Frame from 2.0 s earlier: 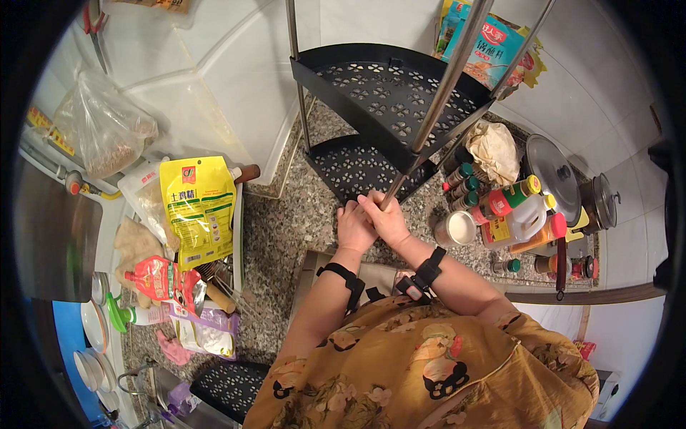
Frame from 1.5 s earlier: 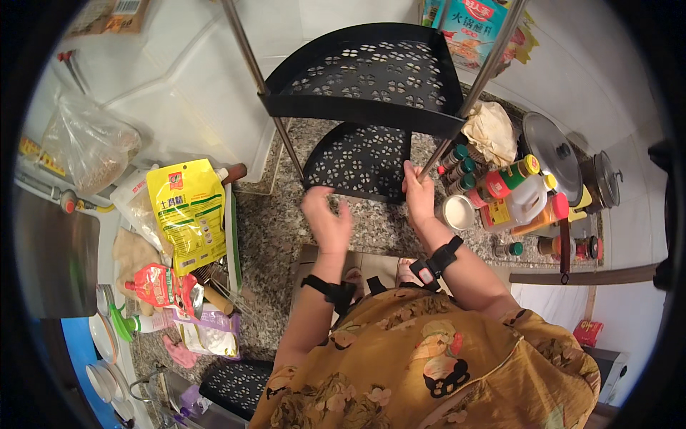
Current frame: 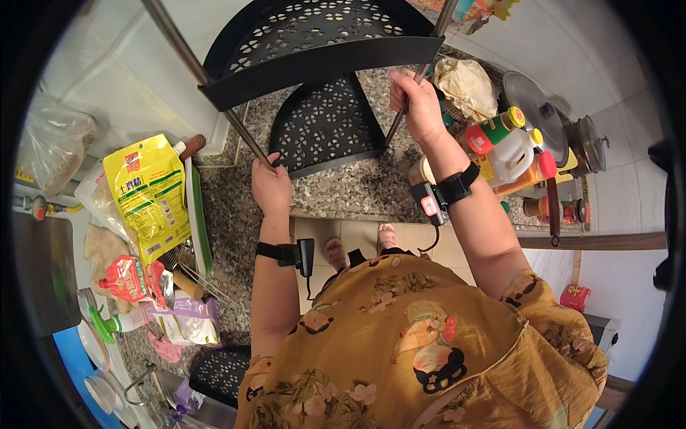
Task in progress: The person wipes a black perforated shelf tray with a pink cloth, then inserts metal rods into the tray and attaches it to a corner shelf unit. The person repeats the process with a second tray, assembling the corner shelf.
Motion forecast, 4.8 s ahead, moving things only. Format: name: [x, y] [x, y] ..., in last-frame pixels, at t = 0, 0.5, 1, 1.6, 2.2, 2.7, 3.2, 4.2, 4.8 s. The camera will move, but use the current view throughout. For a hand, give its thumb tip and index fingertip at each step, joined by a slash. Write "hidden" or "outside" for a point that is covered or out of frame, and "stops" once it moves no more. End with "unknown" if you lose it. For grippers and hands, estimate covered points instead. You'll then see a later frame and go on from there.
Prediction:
black corner shelf unit with metal rods: [322, 32] [306, 63] [309, 52] [305, 44] [308, 41] [311, 39] [341, 62] [378, 10] [352, 27]
black perforated shelf tray: [325, 127] [321, 138] [314, 138] [305, 135] [307, 128] [313, 124] [323, 139] [335, 100] [325, 112]
left hand: [277, 168]/[276, 158] [345, 178]/[335, 164] [369, 173]/[362, 162] [355, 167]/[352, 165] [349, 166]/[345, 165] [350, 171]/[343, 164] [359, 195]/[349, 196] [365, 163]/[361, 133] [351, 162]/[347, 155]
right hand: [393, 73]/[403, 93] [375, 93]/[378, 114] [346, 146]/[361, 163] [342, 136]/[346, 163] [329, 140]/[330, 160] [320, 164]/[327, 166] [434, 70]/[443, 61] [365, 101]/[371, 127] [336, 134]/[331, 154]

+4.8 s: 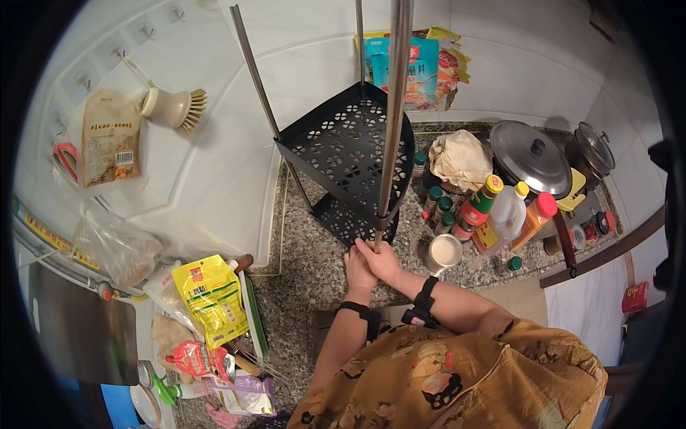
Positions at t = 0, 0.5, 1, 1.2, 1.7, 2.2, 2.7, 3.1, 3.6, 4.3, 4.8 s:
black corner shelf unit with metal rods: [348, 145] [333, 140] [346, 138] [334, 158] [341, 170] [330, 157] [324, 182] [323, 176] [328, 169] [388, 109] [401, 122]
black perforated shelf tray: [348, 218] [348, 213] [351, 213] [347, 226] [358, 233] [346, 220] [362, 243] [365, 241] [364, 236] [328, 237] [348, 374]
left hand: [378, 256]/[374, 251] [379, 256]/[375, 245] [379, 265]/[379, 259] [358, 267]/[360, 257] [301, 255]/[296, 239] [336, 269]/[315, 253] [404, 261]/[393, 255] [398, 261]/[391, 260] [385, 255]/[373, 253] [363, 278]/[355, 283] [412, 415]/[404, 428]
right hand: [355, 240]/[356, 256] [356, 230]/[368, 253] [364, 234]/[373, 254] [351, 269]/[353, 259] [395, 156]/[400, 141] [405, 178]/[410, 179] [394, 243]/[403, 246] [386, 237]/[390, 257] [406, 227]/[413, 252] [479, 204]/[484, 234] [507, 205]/[509, 234]

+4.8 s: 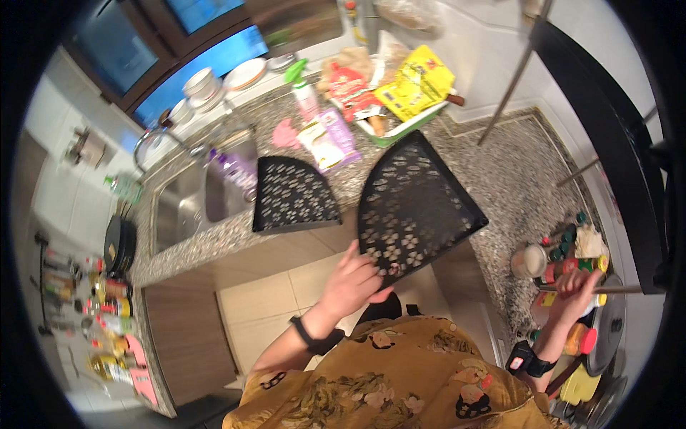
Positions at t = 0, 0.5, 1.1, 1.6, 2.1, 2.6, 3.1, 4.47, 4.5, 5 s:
black corner shelf unit with metal rods: [611, 150] [554, 94] [441, 75] [487, 107] [533, 166] [570, 140] [570, 131] [525, 129] [523, 129] [515, 132]
black perforated shelf tray: [413, 209] [195, 245] [200, 249] [198, 244] [198, 244] [198, 244] [198, 244] hidden hidden hidden
black perforated shelf tray: [292, 196] [292, 196] [292, 196] [294, 197] [294, 225] [469, 208] [487, 187] [453, 207] [452, 217] [450, 203]
left hand: [388, 287]/[372, 284] [211, 283]/[205, 291] [218, 290]/[207, 286] [261, 227]/[252, 219] [270, 263]/[262, 251] [432, 240]/[418, 211] [472, 221]/[452, 197] [453, 121]/[457, 118] [452, 121]/[456, 120] [450, 131]/[455, 127]
right hand: [598, 272]/[578, 291] [561, 246]/[539, 271] [480, 220]/[462, 252] [510, 242]/[486, 272] [562, 298]/[543, 295] [586, 254]/[565, 276] [569, 222]/[550, 241] [494, 214]/[491, 237] [492, 214]/[488, 236] [491, 219]/[485, 232]

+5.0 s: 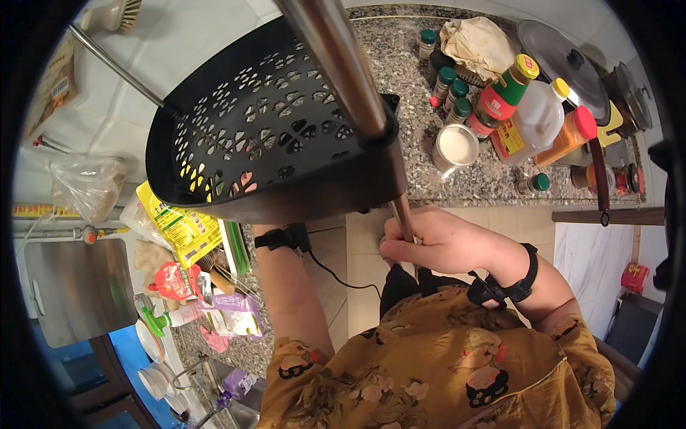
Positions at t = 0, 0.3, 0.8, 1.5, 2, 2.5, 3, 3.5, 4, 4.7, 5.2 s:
black corner shelf unit with metal rods: [268, 129] [298, 103] [256, 142] [322, 96] [328, 93] [343, 93] [336, 98] [346, 156] [340, 114] [339, 90] [324, 86]
black perforated shelf tray: [338, 198] [329, 194] [363, 138] [342, 193] [354, 192] [354, 186] [357, 185] [356, 186] [350, 182] [341, 176] [340, 174]
left hand: [253, 172]/[251, 161] [254, 167]/[247, 157] [255, 180]/[256, 171] [266, 163]/[261, 159] [271, 164]/[267, 161] [292, 170]/[277, 161] [291, 171]/[273, 164] [284, 183]/[291, 179] [280, 173]/[285, 173] [302, 172]/[272, 168] [427, 240]/[414, 212]
right hand: [382, 251]/[395, 249] [381, 249]/[396, 252] [401, 249]/[371, 243] [368, 116]/[373, 105] [373, 103]/[377, 93] [386, 108]/[389, 98] [380, 113]/[384, 103] [381, 113]/[385, 103] [383, 115]/[386, 104] [381, 118]/[384, 106] [366, 119]/[369, 108]

